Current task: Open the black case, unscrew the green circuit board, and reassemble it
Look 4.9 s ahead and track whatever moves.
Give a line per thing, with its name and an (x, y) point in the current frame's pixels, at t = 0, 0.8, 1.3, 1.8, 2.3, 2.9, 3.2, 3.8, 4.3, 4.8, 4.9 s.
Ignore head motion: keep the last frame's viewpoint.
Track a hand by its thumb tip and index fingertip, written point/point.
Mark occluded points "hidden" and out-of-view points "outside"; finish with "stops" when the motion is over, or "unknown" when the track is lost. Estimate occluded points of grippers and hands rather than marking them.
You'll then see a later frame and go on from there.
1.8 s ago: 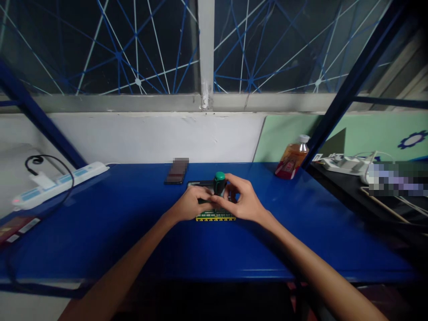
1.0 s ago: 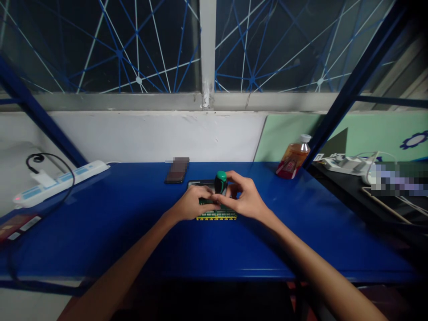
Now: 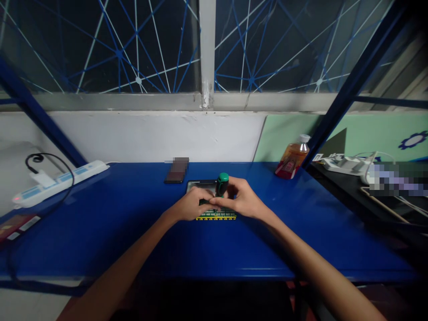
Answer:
green and black screwdriver: (221, 186) (220, 187) (219, 183) (230, 173) (261, 166) (255, 168) (256, 167) (243, 169) (242, 170) stops
left hand: (219, 207)/(220, 211) (218, 208)/(213, 210) (220, 206)/(217, 210) (220, 206)/(223, 197) (225, 223)/(228, 205) (225, 221)/(227, 205) (226, 218)/(228, 205) (228, 208)/(228, 205) (226, 205)/(226, 206) stops
right hand: (213, 202)/(222, 195) (208, 200)/(223, 195) (214, 194)/(227, 196) (225, 180)/(230, 182) (257, 167)/(260, 169) (253, 172)/(256, 173) (253, 170)/(257, 173) (239, 171)/(243, 174) (236, 173)/(241, 175) (233, 177)/(239, 178) (233, 178)/(238, 178)

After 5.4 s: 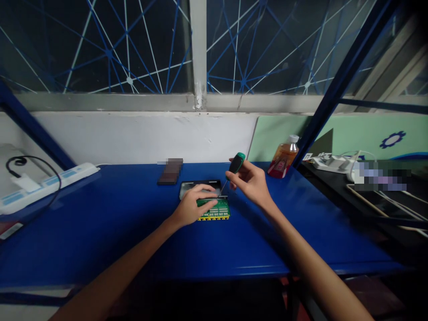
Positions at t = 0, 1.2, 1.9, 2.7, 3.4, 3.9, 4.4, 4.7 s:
green and black screwdriver: (233, 169) (227, 176) (226, 173) (223, 176) (225, 176) (223, 173) (225, 176) (221, 173)
left hand: (215, 201)/(219, 197) (216, 199)/(220, 196) (223, 194)/(227, 195) stops
right hand: (228, 174)/(228, 164) (220, 182)/(230, 182) (221, 181)/(226, 179) (220, 184)/(221, 172) (219, 184)/(224, 177) (224, 184)/(221, 170) (219, 185)/(224, 175) (222, 185)/(220, 174)

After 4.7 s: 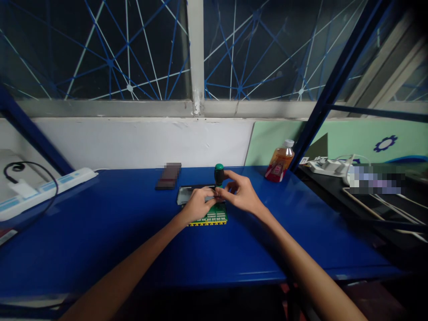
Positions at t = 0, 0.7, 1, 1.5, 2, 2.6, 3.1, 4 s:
right hand: (219, 190)/(218, 178) (216, 190)/(223, 187) (218, 189)/(218, 183) (220, 188)/(217, 178) (217, 189)/(220, 183) (221, 187)/(220, 172) (217, 189)/(218, 176) (220, 189)/(217, 178)

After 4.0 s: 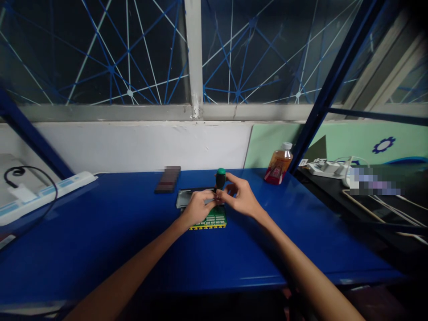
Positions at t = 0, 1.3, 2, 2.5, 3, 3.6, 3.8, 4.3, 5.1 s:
green and black screwdriver: (220, 182) (246, 177) (246, 176) (242, 175) (241, 176) (244, 175) (245, 174) (248, 173) (243, 174)
left hand: (221, 200)/(224, 203) (228, 218)/(227, 211) (228, 217)/(228, 211) (229, 215)/(228, 211) (227, 212)/(226, 213) (226, 209)/(227, 209) (226, 208)/(228, 208) (225, 204)/(227, 205) (224, 205)/(226, 202)
right hand: (219, 192)/(216, 181) (240, 180)/(245, 185) (239, 179)/(245, 185) (233, 175)/(237, 183) (232, 176)/(237, 183) (234, 175)/(239, 181) (236, 174)/(239, 179) (238, 172)/(241, 177) (232, 176)/(235, 181)

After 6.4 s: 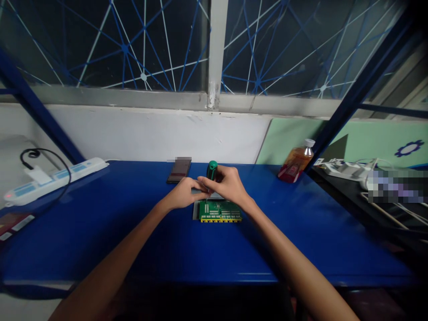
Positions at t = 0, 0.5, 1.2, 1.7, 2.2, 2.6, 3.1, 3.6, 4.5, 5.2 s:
right hand: (202, 178)/(216, 184) (206, 182)/(208, 179) (204, 185)/(207, 180) (207, 185)/(205, 176) (206, 184)/(208, 180) (205, 184)/(210, 181) (205, 185)/(212, 184) (205, 184)/(210, 183) (205, 184)/(207, 181) (206, 184)/(206, 179)

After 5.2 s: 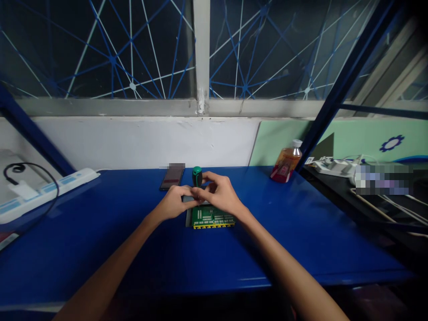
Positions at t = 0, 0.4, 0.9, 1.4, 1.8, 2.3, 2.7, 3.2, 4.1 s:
green and black screwdriver: (197, 180) (199, 182) (203, 180) (248, 173) (243, 188) (251, 190) (259, 191) (271, 194) (271, 194)
black case half with green circuit board: (211, 217) (211, 217) (211, 217) (212, 215) (212, 215) (212, 209) (206, 199) stops
left hand: (200, 202)/(202, 201) (200, 201)/(201, 205) (201, 200)/(204, 203) (214, 231)/(217, 206) (213, 231)/(216, 211) (214, 216)/(216, 210) (207, 198)/(207, 196) (203, 198)/(203, 191) (199, 194)/(202, 188)
right hand: (197, 190)/(197, 185) (195, 193)/(204, 192) (198, 189)/(203, 189) (242, 177)/(246, 173) (240, 190)/(241, 180) (245, 178)/(247, 174) (225, 195)/(227, 190) (224, 194)/(223, 191) (218, 212)/(218, 184)

